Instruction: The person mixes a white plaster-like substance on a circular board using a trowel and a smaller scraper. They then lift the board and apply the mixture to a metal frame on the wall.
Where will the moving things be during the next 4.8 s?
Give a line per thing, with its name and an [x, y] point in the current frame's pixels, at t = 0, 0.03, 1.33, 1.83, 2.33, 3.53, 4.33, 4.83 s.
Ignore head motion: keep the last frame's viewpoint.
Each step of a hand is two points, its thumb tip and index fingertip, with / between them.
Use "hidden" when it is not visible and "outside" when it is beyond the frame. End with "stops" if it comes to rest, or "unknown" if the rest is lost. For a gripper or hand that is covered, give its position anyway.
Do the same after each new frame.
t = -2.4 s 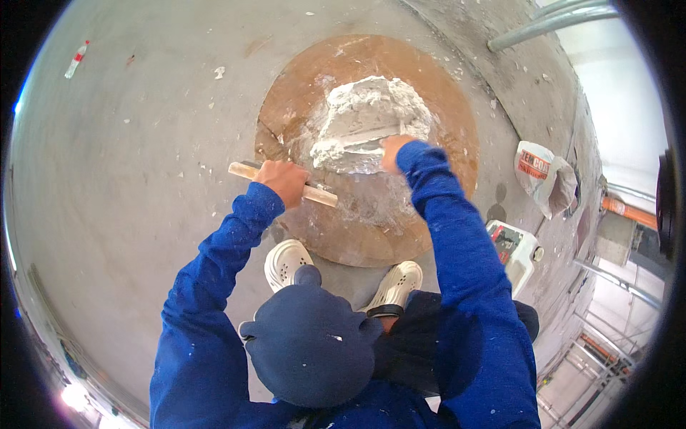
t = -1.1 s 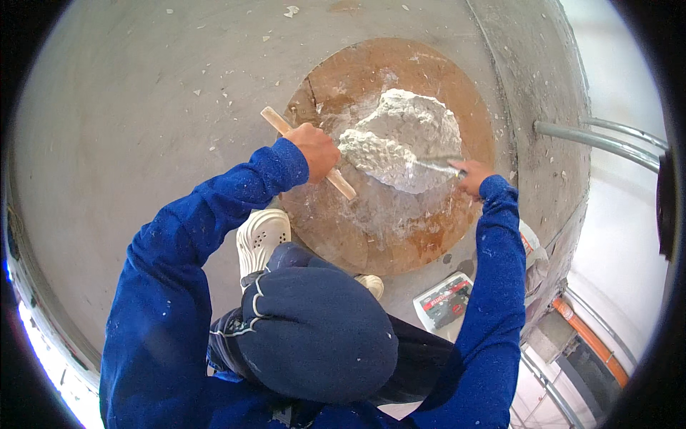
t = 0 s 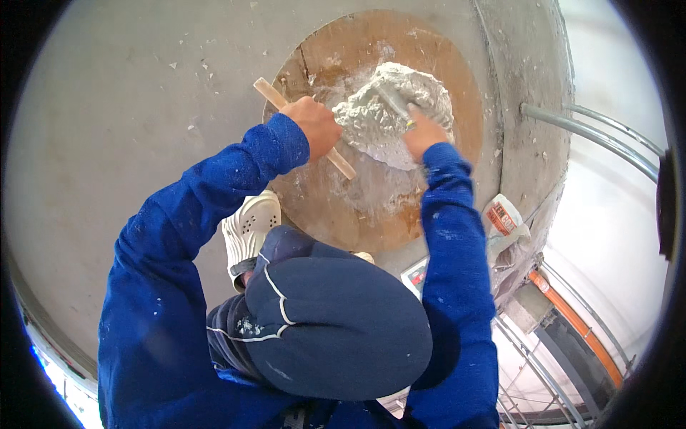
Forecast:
putty knife with black and yellow handle: [401, 109] [389, 122] [396, 111] [388, 119] [407, 116] [395, 115] [408, 103] [413, 129]
right hand: [402, 149]/[399, 133] [403, 148]/[400, 131] [411, 130]/[411, 107] [404, 136]/[399, 110] [407, 139]/[405, 124] [410, 127]/[409, 111] [408, 122]/[406, 110] [428, 140]/[427, 116]

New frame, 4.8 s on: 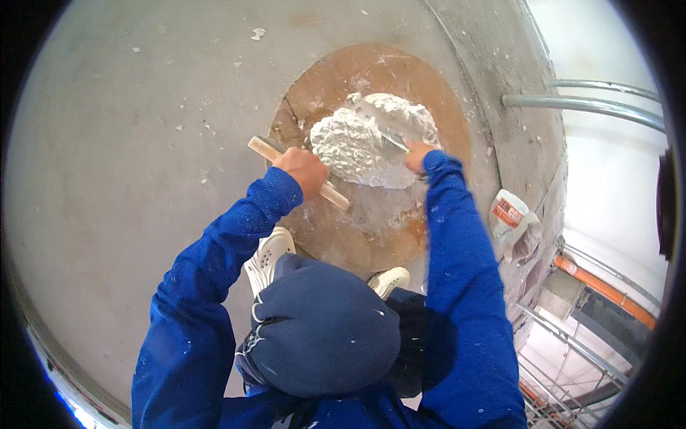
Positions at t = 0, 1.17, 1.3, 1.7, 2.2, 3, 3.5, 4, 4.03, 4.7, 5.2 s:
putty knife with black and yellow handle: [399, 144] [398, 124] [386, 131] [389, 119] [385, 124] [422, 129] [417, 122] [409, 116] [403, 114] [392, 103] [392, 90]
right hand: [414, 150]/[409, 129] [410, 144]/[397, 128] [403, 142]/[396, 126] [400, 133]/[398, 124] [398, 121]/[401, 116] [432, 144]/[428, 131] [433, 136]/[418, 114] [419, 131]/[411, 117] [416, 130]/[410, 113] [399, 124]/[392, 116] [403, 112]/[405, 114]

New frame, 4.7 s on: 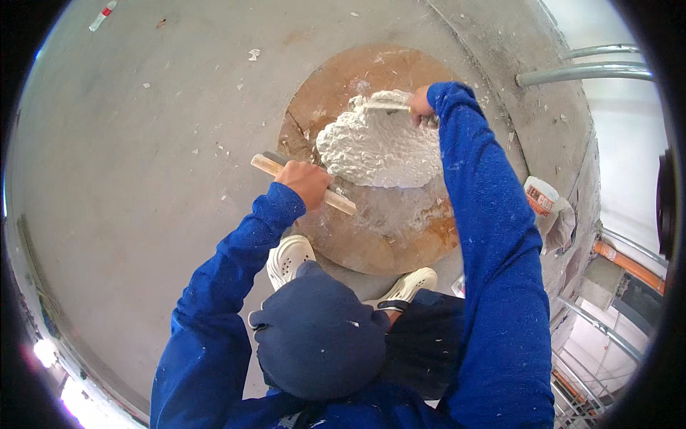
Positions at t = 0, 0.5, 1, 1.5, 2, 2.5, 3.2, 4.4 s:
wide metal scraper with wooden grip: [304, 181] [302, 186] [297, 187] [437, 186] [449, 153] [399, 181] [409, 198] [461, 207]
putty knife with black and yellow handle: [394, 107] [390, 94] [455, 161] [450, 201] [478, 187] [490, 209] [465, 214] [436, 158]
left hand: [313, 193]/[313, 191] [313, 194]/[314, 191] [306, 201]/[321, 192] [434, 203]/[437, 175] [434, 174]/[449, 150] [388, 197]/[410, 197] [398, 221]/[419, 218] [459, 232]/[473, 209]
right hand: [404, 127]/[398, 120] [405, 114]/[408, 116] [458, 179]/[440, 147] [443, 193]/[439, 183] [479, 213]/[470, 190] [510, 235]/[494, 206] [483, 234]/[464, 209] [442, 212]/[446, 194]

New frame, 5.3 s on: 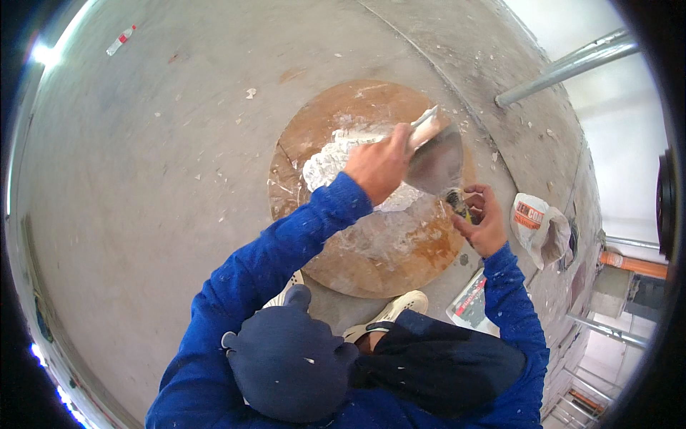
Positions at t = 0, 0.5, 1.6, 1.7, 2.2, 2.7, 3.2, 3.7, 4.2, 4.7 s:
wide metal scraper with wooden grip: [413, 134] [371, 183] [326, 226] [319, 215] [311, 141] [301, 147] [318, 155] [339, 159] [335, 167] [333, 165]
putty knife with black and yellow handle: [445, 180] [476, 209] [466, 196] [462, 215] [340, 260] [366, 167] [411, 181] [355, 251] [402, 181] [414, 188]
left hand: [409, 154]/[405, 137] [365, 207]/[390, 206] [308, 251]/[327, 243] [308, 242]/[323, 231] [299, 185]/[285, 150] [276, 165]/[263, 155] [296, 190]/[280, 165] [309, 213]/[306, 169] [308, 185]/[298, 173] [310, 195]/[303, 172]
right hand: [457, 218]/[469, 192] [510, 224]/[504, 216] [476, 220]/[480, 200] [479, 241]/[482, 225] [336, 282]/[339, 284] [375, 162]/[372, 167] [418, 200]/[404, 200] [343, 269]/[344, 271] [398, 184]/[393, 193] [413, 200]/[403, 210]

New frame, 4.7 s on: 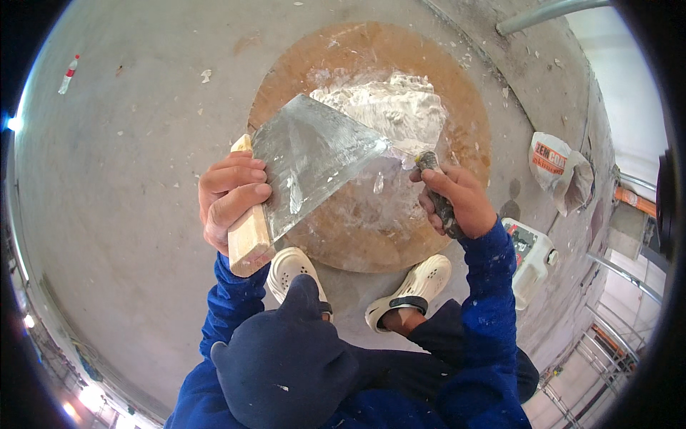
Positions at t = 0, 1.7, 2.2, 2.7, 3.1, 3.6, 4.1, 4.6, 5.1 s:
wide metal scraper with wooden grip: [302, 166] [386, 98] [387, 78] [373, 71] [414, 98] [380, 85] [354, 114] [313, 151] [280, 153]
putty knife with black and yellow handle: [422, 156] [426, 138] [422, 137] [425, 144] [429, 145] [440, 160] [480, 168] [418, 84] [375, 108]
left hand: [279, 220]/[263, 188] [381, 123]/[371, 83] [390, 107]/[374, 68] [377, 97]/[351, 65] [418, 127]/[399, 85] [388, 106]/[369, 79] [350, 131]/[326, 102] [306, 166]/[278, 137] [278, 159]/[249, 133]
right hand: [423, 174]/[412, 184] [439, 148]/[447, 166] [441, 147]/[452, 164] [446, 149]/[462, 163] [441, 153]/[457, 163] [465, 186]/[470, 182] [502, 180]/[498, 179] [446, 82]/[440, 81] [408, 114]/[415, 108]

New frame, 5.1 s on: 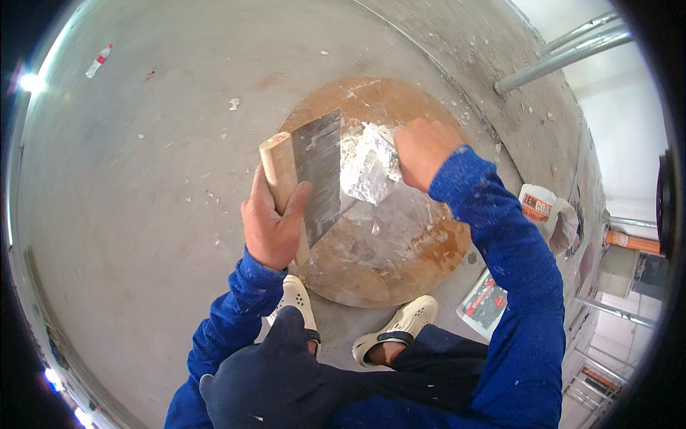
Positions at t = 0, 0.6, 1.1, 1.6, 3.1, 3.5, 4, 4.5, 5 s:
wide metal scraper with wooden grip: [305, 182] [383, 167] [382, 171] [404, 171] [407, 189] [387, 173] [381, 184] [397, 238] [357, 244]
putty knife with black and yellow handle: [384, 156] [419, 168] [410, 174] [524, 171] [405, 162] [424, 223] [534, 197] [427, 193] [480, 137]
left hand: [304, 187]/[280, 161] [389, 167]/[362, 134] [398, 166]/[363, 131] [384, 195]/[389, 166] [420, 214]/[426, 178] [407, 189]/[413, 154] [382, 215]/[412, 200] [401, 279]/[421, 278] [355, 281]/[374, 278]
right hand: [411, 163]/[417, 158] [435, 177]/[443, 169] [425, 185]/[431, 174] [570, 213]/[565, 183] [439, 214]/[440, 191] [425, 238]/[428, 206] [551, 250]/[553, 209] [474, 227]/[459, 196] [498, 203]/[503, 163]

